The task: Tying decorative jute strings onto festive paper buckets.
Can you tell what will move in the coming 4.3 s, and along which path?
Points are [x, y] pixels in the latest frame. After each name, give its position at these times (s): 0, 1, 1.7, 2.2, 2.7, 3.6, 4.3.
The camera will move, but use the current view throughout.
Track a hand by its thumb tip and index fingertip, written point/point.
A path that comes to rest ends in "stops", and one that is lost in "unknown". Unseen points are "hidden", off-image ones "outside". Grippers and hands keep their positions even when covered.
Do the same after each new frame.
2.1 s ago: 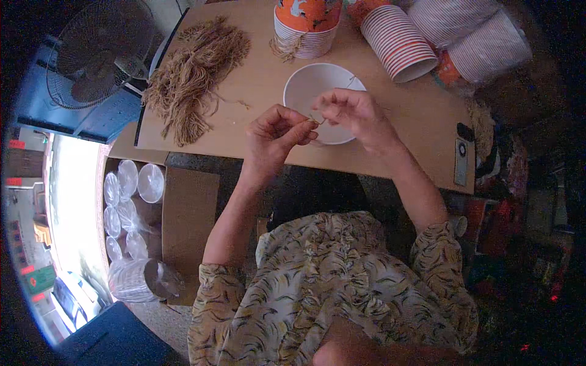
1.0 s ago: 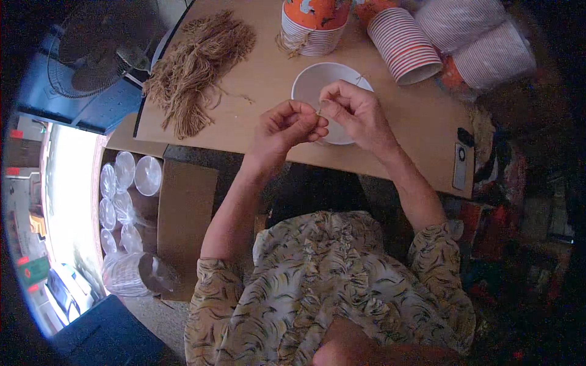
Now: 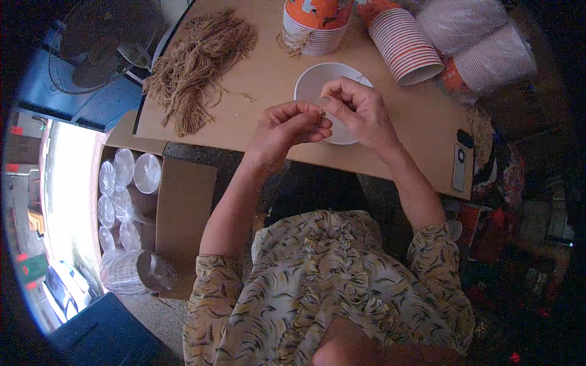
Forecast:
orange Halloween paper bucket: [330, 91] [337, 100] [348, 100] [365, 45] outside outside outside
jute string: [323, 110] [336, 106] [391, 93] hidden hidden hidden hidden
left hand: [313, 110]/[320, 113] [316, 124]/[317, 126] [324, 138]/[325, 129] [284, 66]/[295, 63] outside outside outside
right hand: [327, 101]/[327, 100] [351, 101]/[353, 104] [396, 100]/[394, 98] [427, 93]/[433, 13] [428, 30]/outside outside outside

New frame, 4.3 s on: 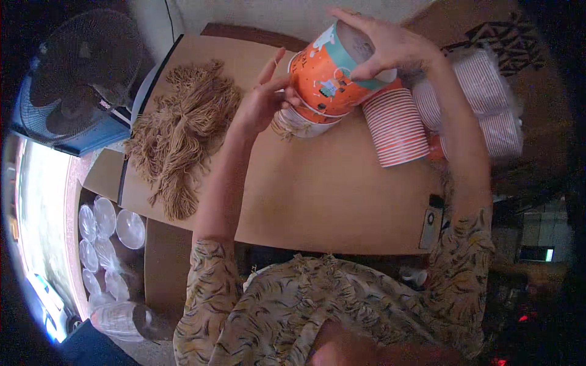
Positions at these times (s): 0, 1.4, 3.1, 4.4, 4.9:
orange Halloween paper bucket: [333, 71] [329, 78] [329, 84] [320, 62] [330, 58]
stack of paper buckets with jute handles: [307, 119] [307, 119] [314, 119] [318, 98] [322, 99]
left hand: [287, 78]/[279, 56] [320, 132]/[311, 126] [279, 94]/[264, 72] [300, 74]/[290, 56] [305, 67]/[298, 54]
right hand: [359, 71]/[332, 10] [341, 77]/[334, 23] [316, 83]/[324, 27] [352, 61]/[347, 49] [356, 76]/[356, 64]

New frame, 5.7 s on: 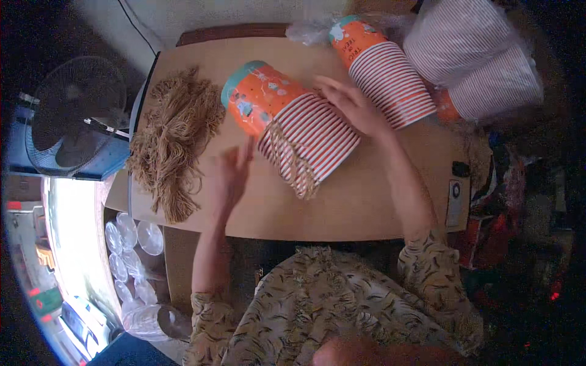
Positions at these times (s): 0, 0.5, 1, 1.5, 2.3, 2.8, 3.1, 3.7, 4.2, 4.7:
orange Halloween paper bucket: [259, 95] [247, 86] [250, 93] [251, 91] [293, 94] [294, 88] [295, 85] [278, 80] [275, 55] [275, 55]
stack of paper buckets with jute handles: [302, 134] [301, 141] [316, 143] [316, 144] [317, 138] [307, 145] [296, 141] [282, 130] [281, 99] [281, 99]
left hand: [251, 145]/[245, 143] [302, 101]/[311, 85] [320, 106]/[324, 98] [317, 107]/[325, 96] [282, 89]/[277, 68] [263, 117]/[268, 107] [277, 129]/[243, 91] [251, 133]/[232, 109] [292, 154]/[289, 153] [361, 145]/[362, 136]
right hand: [324, 99]/[315, 87] [345, 145]/[343, 111] [363, 123]/[354, 118] [362, 123]/[353, 116] [354, 128]/[345, 107] [324, 119]/[321, 109] [329, 106]/[329, 81] [336, 120]/[328, 104] [387, 163]/[381, 163] [418, 114]/[409, 120]

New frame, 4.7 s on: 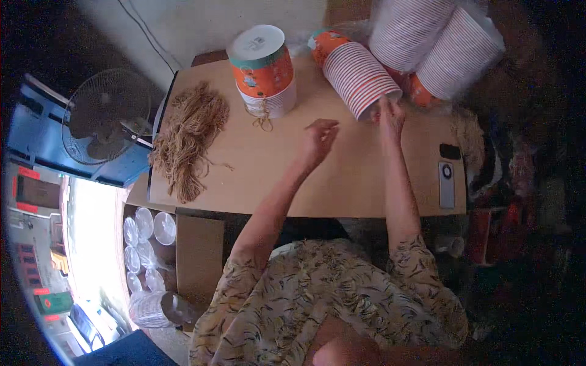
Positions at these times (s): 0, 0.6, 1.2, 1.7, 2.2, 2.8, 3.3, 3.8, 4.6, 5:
orange Halloween paper bucket: [380, 106] [376, 103] [389, 142] [331, 172] [313, 176] [307, 198] [308, 251] [300, 289] [310, 250] [298, 238]
left hand: [333, 128]/[333, 121] [365, 104]/[363, 91] [339, 130]/[340, 123] [304, 183]/[305, 179] [287, 174]/[297, 170] [284, 192]/[289, 170] [293, 217]/[301, 204] [288, 234]/[300, 224] [311, 210]/[317, 198] [302, 200]/[306, 191]
right hand: [381, 94]/[375, 102] [374, 96]/[368, 101] [378, 171]/[382, 168] [333, 188]/[346, 156] [322, 188]/[347, 143] [320, 229]/[347, 180] [318, 273]/[347, 229] [322, 305]/[347, 269] [331, 281]/[365, 220] [324, 274]/[343, 220]

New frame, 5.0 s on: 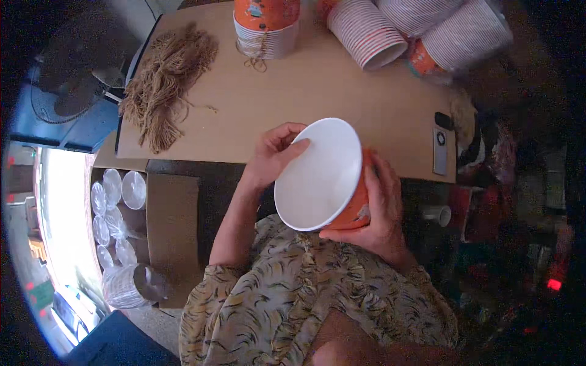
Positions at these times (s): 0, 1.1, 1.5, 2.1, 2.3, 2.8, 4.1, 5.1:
orange Halloween paper bucket: [322, 176] [281, 94] [272, 93] stops
jute string: hidden hidden hidden [176, 117] [181, 133] [248, 151] [318, 155] [307, 117]
left hand: [308, 143]/[311, 134] [239, 83]/[247, 79] [190, 125]/[188, 122] [188, 122]/[187, 124] [199, 137]/[197, 139] [281, 187]/[277, 176] [311, 156]/[309, 154] [254, 141]/[259, 132]
right hand: [331, 231]/[368, 161] [292, 145]/[320, 119] [283, 159]/[283, 150] [283, 155]/[281, 151] [280, 155]/[279, 151] [273, 178]/[270, 168] [324, 157]/[322, 159] [311, 112]/[311, 114]

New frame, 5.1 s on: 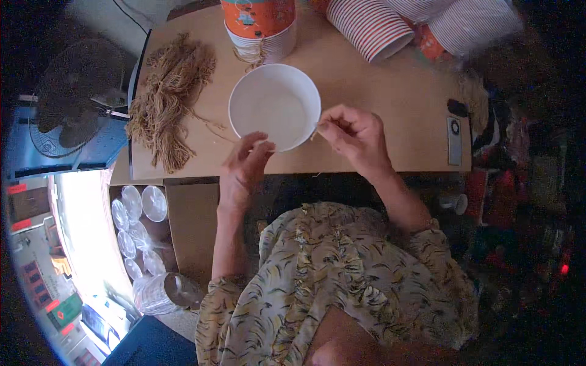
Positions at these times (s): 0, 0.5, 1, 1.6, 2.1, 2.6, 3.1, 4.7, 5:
orange Halloween paper bucket: [275, 107] [282, 130] [291, 131] [295, 131] [287, 109] [280, 96] [283, 96] [279, 91] [279, 91]
jute string: [317, 131] [311, 156] [316, 159] [318, 161] [309, 149] [309, 130] [298, 137] [336, 133] [333, 132]
left hand: [266, 154]/[269, 145] [281, 182]/[287, 170] [288, 186]/[294, 172] [293, 185]/[297, 172] [285, 154]/[290, 147] [288, 147]/[296, 135] [292, 138]/[295, 134] [325, 126]/[323, 141] [322, 129]/[324, 142]
right hand: [320, 125]/[320, 126] [311, 151]/[311, 155] [316, 154]/[318, 158] [318, 158]/[321, 162] [312, 141]/[319, 140] [312, 125]/[308, 120] [300, 146]/[294, 145] [340, 139]/[346, 129] [349, 134]/[347, 130]

